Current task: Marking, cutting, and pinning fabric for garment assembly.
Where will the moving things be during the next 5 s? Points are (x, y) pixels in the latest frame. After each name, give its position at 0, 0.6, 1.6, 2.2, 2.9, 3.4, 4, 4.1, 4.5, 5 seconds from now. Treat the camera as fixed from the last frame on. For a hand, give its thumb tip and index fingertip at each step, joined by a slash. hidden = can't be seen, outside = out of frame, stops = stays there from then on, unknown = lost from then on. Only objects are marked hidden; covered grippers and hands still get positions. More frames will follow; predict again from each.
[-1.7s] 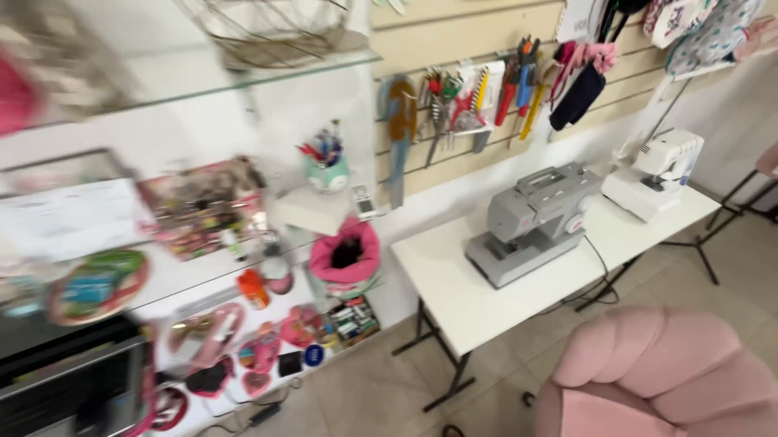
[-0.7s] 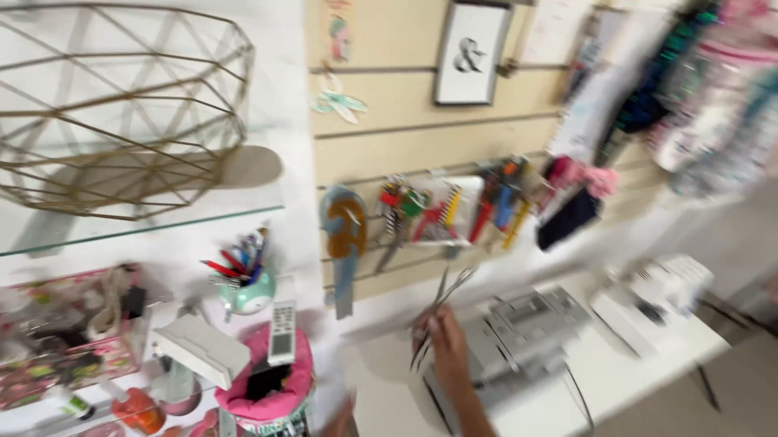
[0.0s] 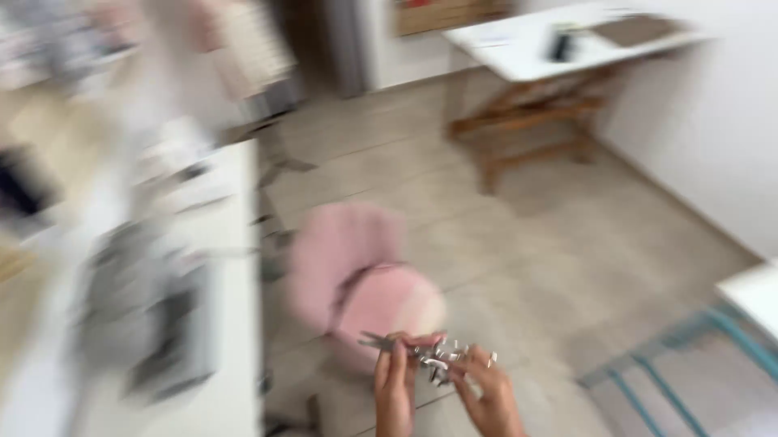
large silver scissors with ribbon: (419, 353) (775, 368) (763, 301) (769, 299) (758, 292) (751, 305) (747, 304) stops
left hand: (399, 346)/(415, 345) (715, 363)/(723, 360) (717, 319)/(708, 319) (705, 297)/(712, 313) (708, 302)/(712, 315) (712, 296)/(720, 308) stops
right hand: (447, 374)/(436, 364) (757, 414)/(752, 390) (735, 334)/(734, 338) (742, 335)/(741, 339) (729, 327)/(733, 332) (726, 340)/(732, 345) (722, 338)/(728, 343) stops

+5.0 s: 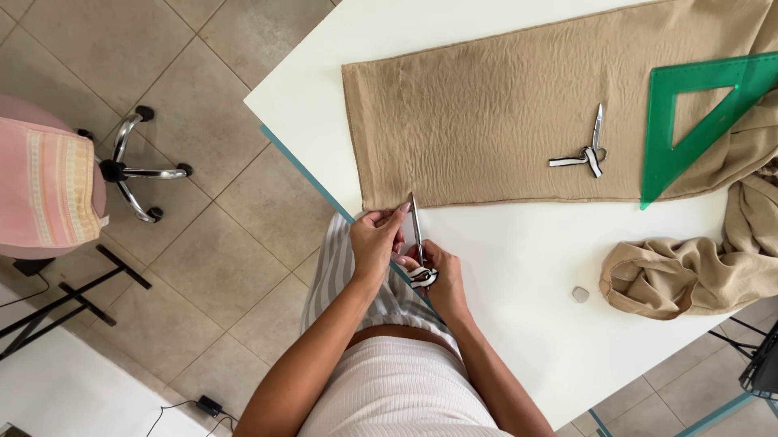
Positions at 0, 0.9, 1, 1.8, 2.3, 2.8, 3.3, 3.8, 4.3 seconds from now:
large silver scissors with ribbon: (418, 244) (419, 236) (419, 233) (417, 224) (418, 216) (418, 207) (417, 201) (416, 194) (415, 187)
right hand: (399, 259)/(407, 261) (398, 253)/(406, 256) (398, 249)/(405, 253) (398, 237)/(404, 244) (398, 230)/(406, 236) (397, 222)/(403, 228) (394, 214)/(403, 221) (393, 206)/(402, 215) (392, 200)/(403, 207)

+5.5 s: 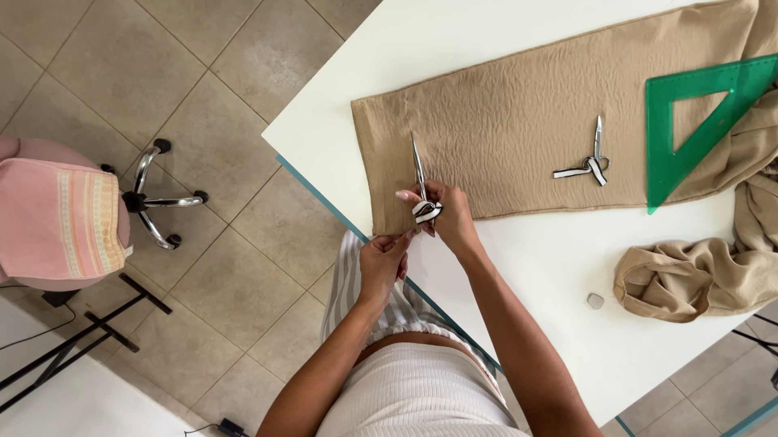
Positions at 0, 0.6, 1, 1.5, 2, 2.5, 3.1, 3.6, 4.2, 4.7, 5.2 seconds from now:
large silver scissors with ribbon: (422, 183) (420, 175) (420, 168) (419, 161) (416, 154) (416, 149) (414, 150) (410, 141) (409, 134) (409, 130) (409, 128)
left hand: (412, 233)/(410, 239) (412, 234)/(410, 237) (412, 233)/(411, 238) (412, 234)/(411, 239) (412, 233)/(413, 239) (412, 233)/(413, 239) (382, 154)/(385, 105) (396, 139)/(382, 100) stops
right hand: (400, 198)/(409, 203) (398, 189)/(408, 195) (398, 183)/(408, 189) (396, 176)/(408, 183) (393, 169)/(406, 176) (392, 163)/(404, 169) (396, 162)/(402, 168) (388, 154)/(395, 162) (388, 148)/(397, 156) stops

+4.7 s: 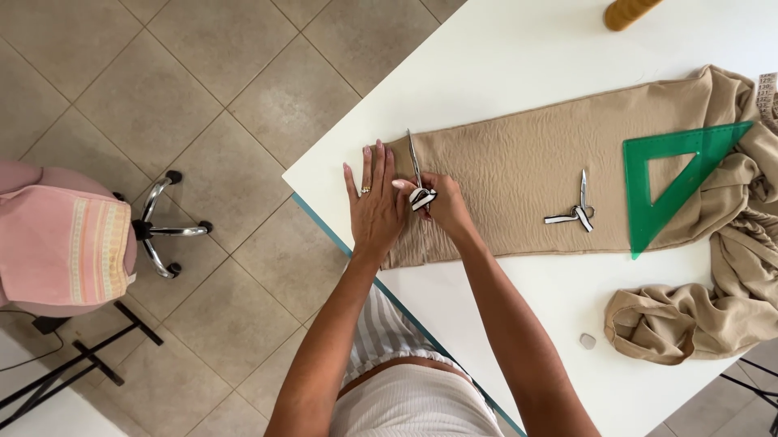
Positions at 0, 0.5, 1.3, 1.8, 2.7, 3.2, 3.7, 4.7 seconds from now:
large silver scissors with ribbon: (417, 176) (417, 174) (519, 337) (539, 350) hidden hidden hidden hidden
beige fabric hem strip: hidden hidden (386, 194) (408, 209) hidden hidden hidden hidden
small silver scissors with ribbon: (582, 206) (582, 206) (582, 206) (582, 206) (585, 183) (578, 39) (574, 22) (574, 22)
green set square: (665, 174) (665, 174) (665, 174) (665, 174) (666, 167) (666, 168) outside outside
left hand: (407, 184)/(390, 150) (407, 184)/(390, 150) (415, 205)/(408, 164) (515, 247)/(532, 211) (604, 177)/(605, 174) (608, 24)/(610, 14) (660, 138)/(676, 115) (655, 140)/(667, 119)
right hand: (398, 188)/(405, 194) (398, 189)/(406, 193) (525, 372)/(530, 334) (597, 354)/(611, 337) (612, 189)/(643, 189) (605, 188)/(644, 185) outside outside

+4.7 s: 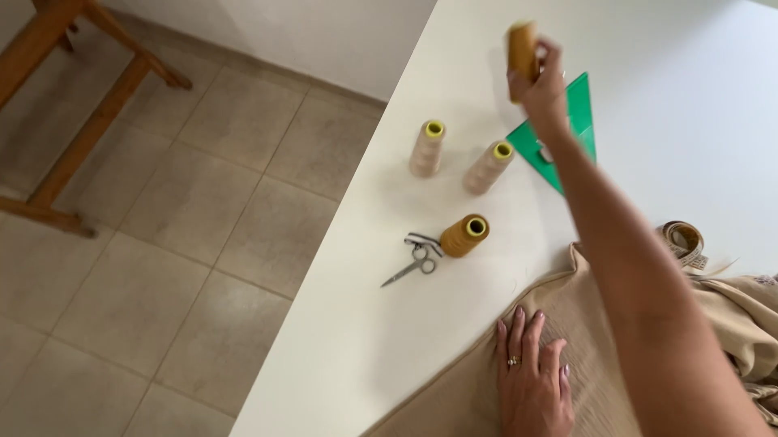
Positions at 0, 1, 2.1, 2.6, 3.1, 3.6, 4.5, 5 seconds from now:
beige trousers: (608, 364) (608, 364) (608, 364) (608, 364) (608, 364) (668, 392) (630, 415) outside
mustard thread cone: (523, 58) (469, 119) stops
cream thread cone: (489, 168) (473, 165) (469, 155) stops
coiled measuring tape: (683, 245) (683, 245) (681, 246) (576, 122) (550, 139) stops
left hand: (567, 369)/(565, 343) (566, 371)/(568, 351) (569, 370)/(576, 348) (568, 366)/(576, 346) (576, 369)/(569, 331) (569, 396)/(590, 371) outside outside
right hand: (511, 76)/(531, 47) (480, 170)/(472, 136) (681, 265)/(692, 223) (579, 143)/(609, 104) outside outside outside outside

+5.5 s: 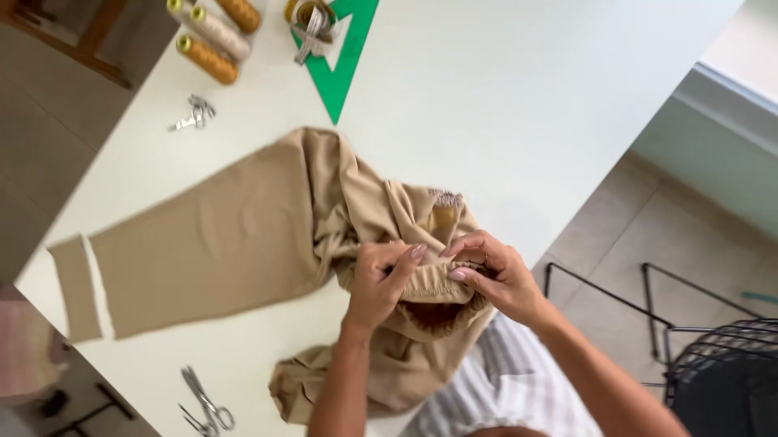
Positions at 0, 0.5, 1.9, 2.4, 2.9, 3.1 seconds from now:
beige trousers: (328, 255) (319, 240) (349, 235) (341, 228) (344, 224) (346, 224)
left hand: (421, 246)/(403, 288) (388, 201)/(374, 253) outside (279, 416)/(273, 422) outside outside
right hand: (451, 270)/(444, 247) (431, 235)/(426, 220) (570, 78)/(622, 61) (472, 160)/(476, 134) (561, 57)/(541, 43) outside

